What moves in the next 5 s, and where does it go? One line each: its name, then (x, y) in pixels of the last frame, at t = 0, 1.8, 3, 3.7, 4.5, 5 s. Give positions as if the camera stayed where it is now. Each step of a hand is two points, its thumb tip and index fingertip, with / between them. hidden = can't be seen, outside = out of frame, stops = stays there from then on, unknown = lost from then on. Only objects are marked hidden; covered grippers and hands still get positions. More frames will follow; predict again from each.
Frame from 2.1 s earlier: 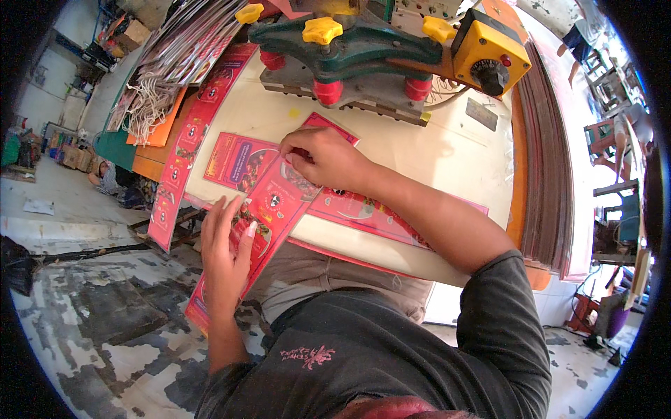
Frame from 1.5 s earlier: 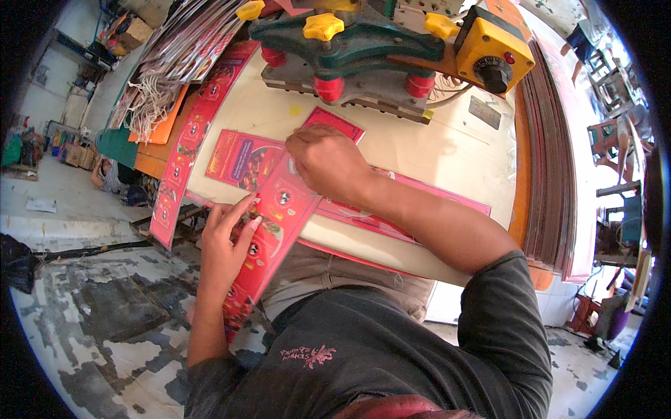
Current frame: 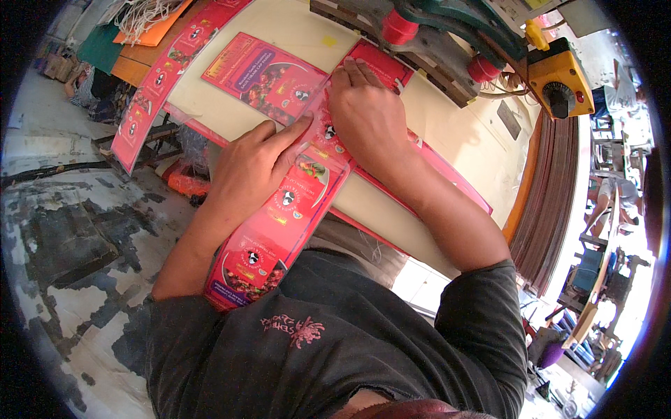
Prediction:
left hand: (299, 149)/(308, 117) (302, 145)/(311, 113) (294, 135)/(302, 117) stops
right hand: (346, 96)/(349, 79) (347, 93)/(348, 74) (309, 114)/(296, 85) stops

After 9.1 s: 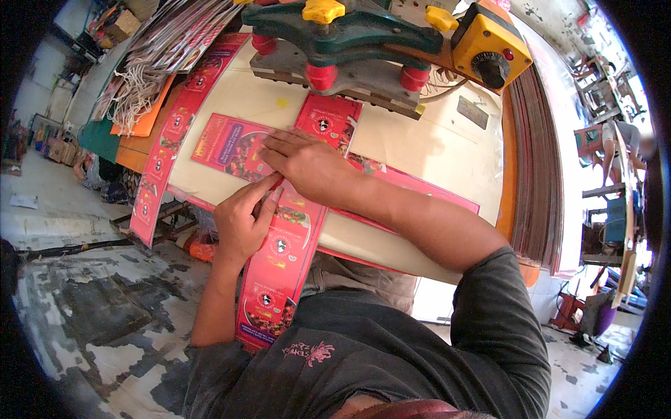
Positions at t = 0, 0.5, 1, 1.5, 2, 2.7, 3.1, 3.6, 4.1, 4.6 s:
long red printed strip in clear plastic sleeve: (292, 217) (291, 217) (288, 222) (271, 230) (238, 225) (246, 225) (244, 224) (244, 223) (242, 224) (246, 220)
left hand: (276, 191)/(277, 173) (276, 193)/(274, 174) (273, 202)/(271, 181) (252, 218)/(249, 189) (215, 208)/(211, 189) (256, 186)/(242, 160) (255, 190)/(243, 168) (253, 188)/(245, 168) (274, 170)/(259, 157) (271, 169)/(258, 158)
right hand: (285, 170)/(267, 150) (284, 170)/(267, 151) (283, 173)/(270, 157) (277, 189)/(264, 177) (272, 193)/(254, 178) (281, 159)/(268, 134) (286, 148)/(285, 107) (292, 136)/(294, 117) (295, 131)/(296, 118) (296, 120)/(291, 125)

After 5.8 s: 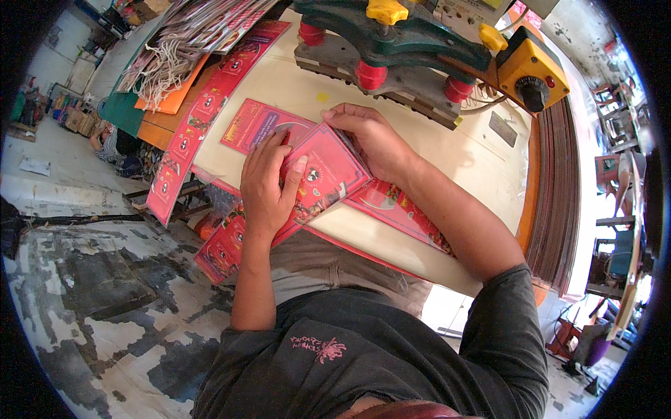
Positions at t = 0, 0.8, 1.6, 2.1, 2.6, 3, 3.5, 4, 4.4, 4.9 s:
long red printed strip in clear plastic sleeve: (275, 207) (276, 207) (276, 206) (276, 206) (275, 204) (275, 204) (279, 200) (285, 196) stops
left hand: (305, 161)/(290, 150) (304, 159)/(289, 149) (300, 156)/(289, 143) (299, 156)/(288, 145) (298, 156)/(286, 146) (295, 158)/(284, 147) (289, 159)/(280, 148) (278, 159)/(270, 149) stops
right hand: (330, 113)/(325, 120) (334, 109)/(323, 116) (343, 103)/(333, 114) (348, 102)/(343, 114) (346, 104)/(343, 110) (344, 100)/(333, 112) (328, 104)/(323, 127) (315, 127)/(311, 133) (316, 128)/(310, 127) (316, 123)/(311, 121)

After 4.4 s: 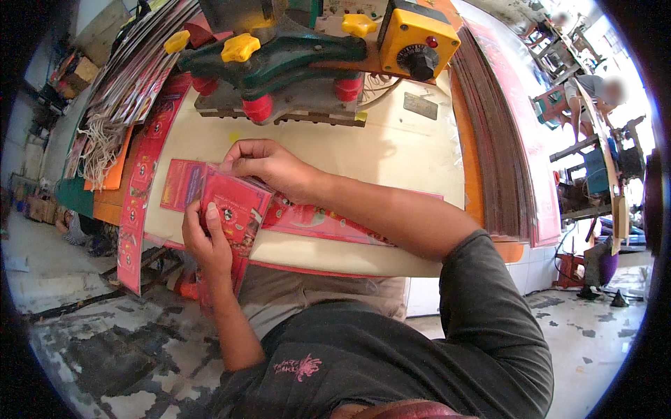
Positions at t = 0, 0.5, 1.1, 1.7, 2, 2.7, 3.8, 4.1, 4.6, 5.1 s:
left hand: (212, 207)/(204, 200) (209, 207)/(205, 203) (206, 209)/(203, 205) (206, 210)/(205, 209) stops
right hand: (232, 171)/(228, 170) (229, 166)/(226, 166) (226, 164)/(224, 169) (230, 163)/(229, 171) (230, 162)/(231, 172) (231, 162)/(232, 172) (229, 163)/(237, 176) (231, 162)/(239, 178) (234, 155)/(241, 171) (234, 153)/(240, 169)

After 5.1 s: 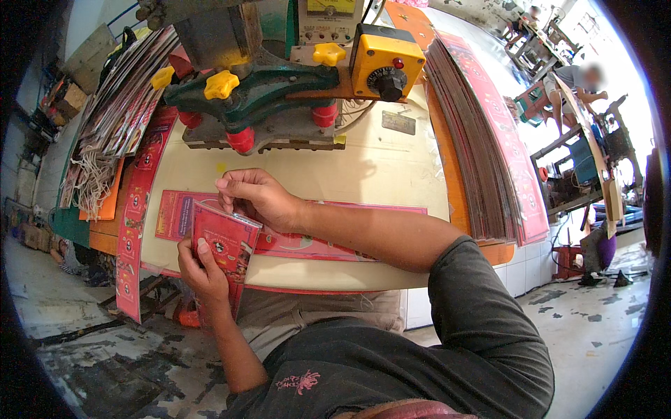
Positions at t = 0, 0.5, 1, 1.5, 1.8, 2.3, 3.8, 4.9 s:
long red printed strip in clear plastic sleeve: (222, 267) (222, 268) (218, 270) (220, 268) (221, 270) (221, 270) (217, 270) (205, 300)
left hand: (201, 241)/(200, 241) (202, 241)/(199, 239) (200, 243)/(199, 242) (200, 243)/(197, 238) (200, 243)/(198, 240) (200, 244)/(198, 244) (194, 245)/(192, 244) (169, 267)/(173, 265)
right hand: (222, 184)/(228, 199) (220, 187)/(228, 198) (218, 191)/(227, 203) (223, 194)/(235, 206) (224, 197)/(236, 210) (223, 206)/(238, 217) (219, 191)/(227, 207) (207, 256)/(222, 257)

